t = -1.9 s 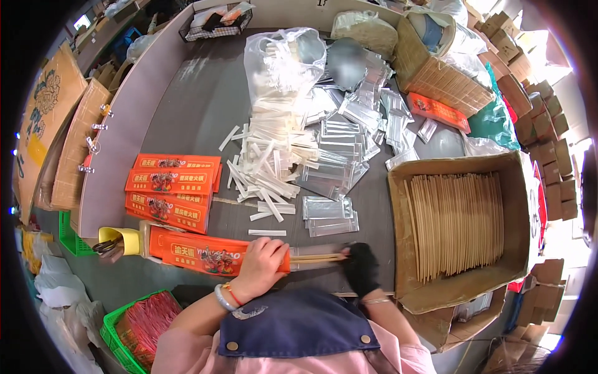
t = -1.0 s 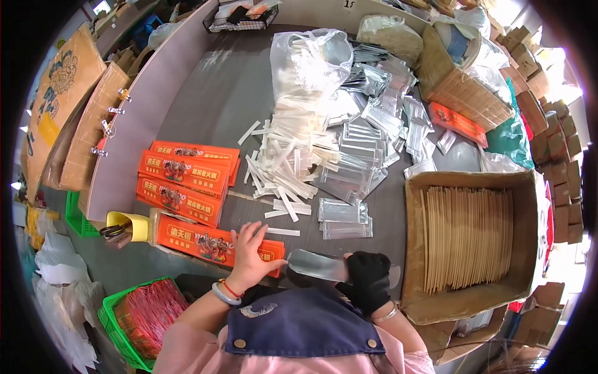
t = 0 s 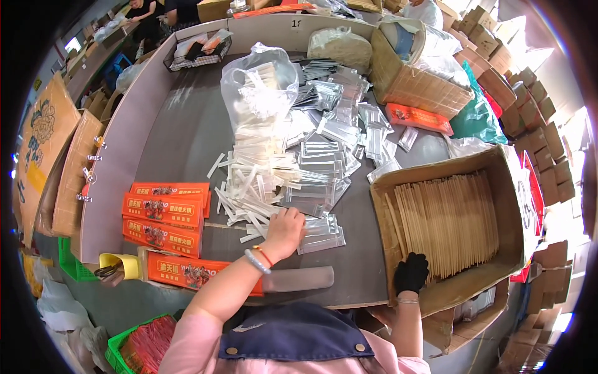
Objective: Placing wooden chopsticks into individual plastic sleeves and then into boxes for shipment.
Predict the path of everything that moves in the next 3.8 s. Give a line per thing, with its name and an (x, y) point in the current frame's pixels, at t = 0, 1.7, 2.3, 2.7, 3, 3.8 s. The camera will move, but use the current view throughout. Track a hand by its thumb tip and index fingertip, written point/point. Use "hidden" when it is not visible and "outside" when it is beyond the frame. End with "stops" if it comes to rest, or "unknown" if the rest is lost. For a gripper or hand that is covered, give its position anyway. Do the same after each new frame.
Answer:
flat metal guide strip: (299, 279) (329, 262) (283, 281) (299, 279) stops
orange printed sleeve: (204, 276) (172, 216) (163, 207) stops
pair of wooden chopsticks: hidden hidden hidden (404, 224) (398, 225) (366, 214)
left hand: (302, 233)/(300, 228) (240, 256)/(236, 239) (266, 269)/(256, 243) (263, 232)/(263, 229) (264, 230)/(263, 226) (309, 249)/(306, 241)
right hand: (403, 264)/(409, 263) (328, 280)/(340, 254) (288, 290)/(292, 259) (408, 264)/(417, 261) (407, 263)/(412, 263) (393, 256)/(393, 252)

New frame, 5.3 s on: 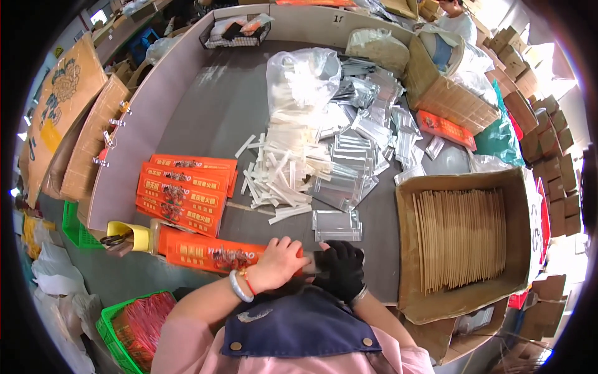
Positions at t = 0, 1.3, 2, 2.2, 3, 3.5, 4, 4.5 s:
flat metal guide strip: (311, 264) (320, 266) (320, 266) (320, 266) (320, 266) (342, 254) (300, 272) (318, 267)
orange printed sleeve: (232, 258) (184, 182) (184, 182) (184, 182) (184, 182) hidden hidden hidden
orange printed sleeve: hidden (215, 253) (215, 253) (215, 253) (233, 256) (186, 191) (185, 180) (185, 180)
pair of wooden chopsticks: hidden (419, 228) (404, 225) (368, 233) hidden hidden hidden hidden
silver wipe packet: (335, 222) (335, 222) (338, 224) (336, 262) hidden hidden hidden hidden
left hand: (293, 273)/(306, 258) (285, 216)/(282, 214) (321, 227)/(321, 218) (313, 261)/(312, 248) (298, 274)/(308, 248) (263, 243)/(259, 218) (283, 270)/(264, 235) (285, 217)/(282, 215)
right hand: (312, 276)/(323, 253) (416, 262)/(427, 258) (419, 260)/(424, 253) (394, 263)/(394, 253) (305, 274)/(314, 257) (344, 274)/(358, 251) (307, 288)/(314, 262) (419, 265)/(428, 263)

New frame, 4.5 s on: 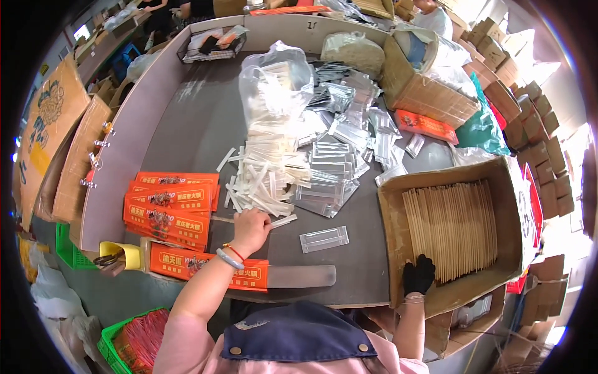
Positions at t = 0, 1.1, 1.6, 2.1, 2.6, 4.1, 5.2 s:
flat metal guide strip: (301, 277) (301, 277) (301, 277) (306, 268) (318, 273) (309, 272) (309, 272)
orange printed sleeve: (206, 267) (206, 267) (213, 270) (207, 254) (168, 194) stops
pair of wooden chopsticks: (411, 227) (367, 235) (307, 268) hidden hidden hidden hidden
pair of wooden chopsticks: hidden hidden hidden hidden hidden (414, 236) (311, 278)
silver wipe packet: (324, 239) (304, 276) hidden hidden hidden hidden hidden
bunch of silver wipe packets: hidden hidden (320, 199) (320, 199) (320, 199) (318, 235) (314, 235)
left hand: (269, 227)/(266, 226) (283, 278)/(284, 267) (279, 290)/(280, 261) (266, 270)/(273, 264) (272, 279)/(248, 246) (302, 241)/(301, 236) (280, 293)/(282, 265)
right hand: (408, 262)/(417, 260) (396, 264)/(397, 259) (334, 271)/(334, 262) (317, 281)/(324, 256) (327, 291)/(332, 263) (371, 241)/(385, 227) (322, 285)/(318, 274)

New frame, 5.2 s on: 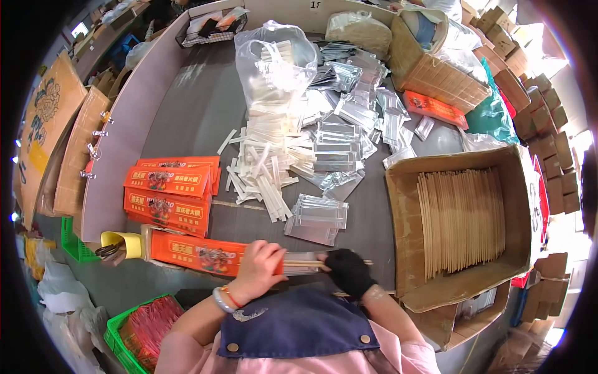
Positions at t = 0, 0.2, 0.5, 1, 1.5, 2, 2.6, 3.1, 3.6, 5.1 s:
flat metal guide strip: (304, 264) (304, 264) (303, 253) (322, 253) (286, 263) (307, 264) stops
orange printed sleeve: (215, 256) (218, 256) (223, 257) (163, 198) stops
orange printed sleeve: hidden hidden hidden (206, 255) (206, 255) (206, 255) (206, 255) (206, 255) (206, 255) (221, 254)
white wrapped toothpick: hidden hidden hidden (225, 141) (225, 141) (225, 141) (240, 159) (255, 178) hidden hidden
left hand: (282, 279)/(284, 250) (284, 274)/(288, 246) (288, 268)/(299, 250) (271, 262)/(251, 231) (270, 256)/(252, 222) (247, 160)/(242, 153) (240, 147)/(241, 144) (254, 193)/(251, 194) (308, 222)/(306, 210) (289, 268)/(294, 245)
right hand: (325, 270)/(322, 259) (338, 258)/(341, 250) (301, 272)/(307, 244) (329, 271)/(338, 244) (280, 277)/(282, 247) (356, 246)/(366, 228) (359, 239)/(369, 222) (415, 243)/(427, 236) (417, 251)/(426, 247) (295, 269)/(301, 248)

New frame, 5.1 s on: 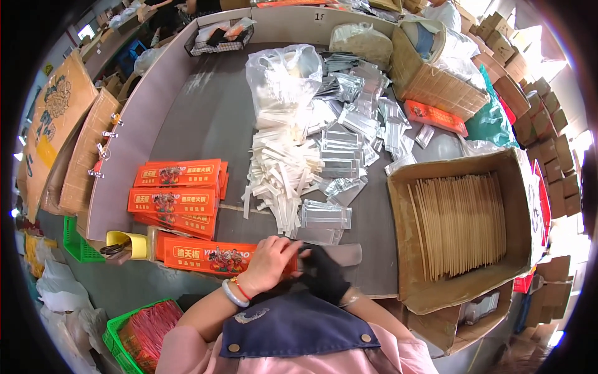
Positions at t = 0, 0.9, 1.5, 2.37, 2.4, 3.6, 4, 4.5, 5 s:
flat metal guide strip: (340, 255) (309, 272) (316, 263) (316, 263) (316, 263) (310, 262) (330, 257) (292, 270) (311, 266)
orange printed sleeve: (226, 258) (171, 187) (171, 187) (171, 187) (171, 187) (171, 187) hidden hidden hidden
orange printed sleeve: hidden (213, 258) (213, 258) (213, 258) (213, 258) (227, 261) (172, 183) stops
left hand: (293, 273)/(299, 251) (277, 268)/(254, 234) (292, 218)/(286, 216) (316, 227)/(318, 215) (317, 228)/(318, 215) (293, 270)/(302, 258) (267, 260)/(253, 232) (277, 267)/(255, 231) (293, 196)/(283, 196)
right hand: (299, 274)/(305, 254) (312, 286)/(317, 258) (414, 250)/(424, 249) (412, 259)/(417, 257) (412, 259)/(416, 256) (312, 276)/(320, 248) (334, 274)/(347, 249) (295, 284)/(301, 256) (424, 252)/(435, 248)

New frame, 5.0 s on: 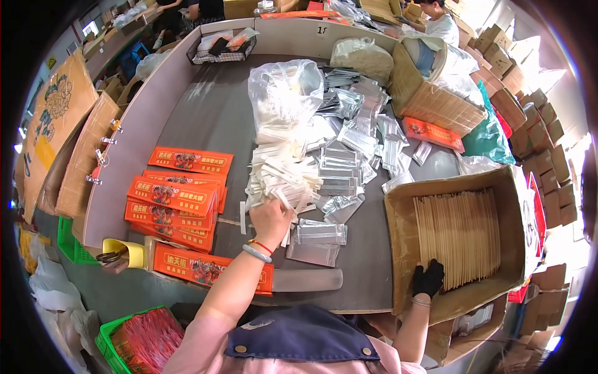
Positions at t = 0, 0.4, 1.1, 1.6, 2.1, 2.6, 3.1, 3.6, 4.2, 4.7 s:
flat metal guide strip: (306, 280) (306, 280) (306, 280) (306, 280) (306, 278) (324, 280) (306, 281) stops
orange printed sleeve: (211, 270) (211, 270) (211, 270) (219, 272) (214, 266) (172, 200) stops
pair of wooden chopsticks: (420, 234) (416, 232) (356, 244) (308, 279) hidden hidden hidden hidden hidden hidden
pair of wooden chopsticks: hidden hidden hidden hidden hidden hidden hidden (421, 238) (421, 236) (312, 280)
left hand: (292, 211)/(282, 211) (292, 221)/(288, 220) (300, 281)/(299, 270) (284, 295)/(286, 267) (276, 285)/(285, 279) (274, 281)/(251, 248) (269, 242)/(258, 229) (279, 234)/(276, 232) (308, 267)/(303, 257) (286, 296)/(289, 267)
right hand: (420, 267)/(430, 263) (417, 267)/(424, 266) (392, 268)/(393, 259) (335, 282)/(336, 276) (315, 293)/(325, 268) (327, 296)/(338, 271) (342, 269)/(354, 249) (421, 271)/(427, 267) (427, 267)/(429, 263) (332, 284)/(330, 277)

